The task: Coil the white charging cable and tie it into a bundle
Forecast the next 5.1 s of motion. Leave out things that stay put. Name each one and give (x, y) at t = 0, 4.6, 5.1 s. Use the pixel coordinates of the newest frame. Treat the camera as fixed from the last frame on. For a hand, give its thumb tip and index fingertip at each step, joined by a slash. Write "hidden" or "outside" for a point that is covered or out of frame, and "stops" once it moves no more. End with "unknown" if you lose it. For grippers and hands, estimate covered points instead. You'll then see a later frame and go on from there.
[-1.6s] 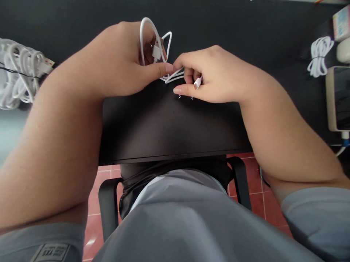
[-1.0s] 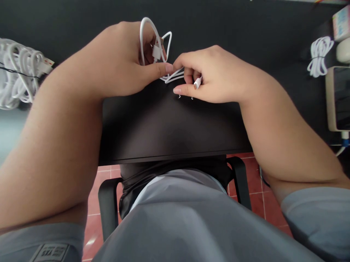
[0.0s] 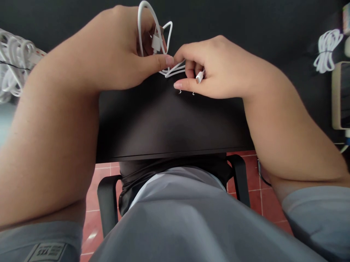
white charging cable: (165, 55) (170, 70) (169, 69)
right hand: (180, 88)/(175, 77) (183, 88)/(192, 80) (184, 87)/(183, 76)

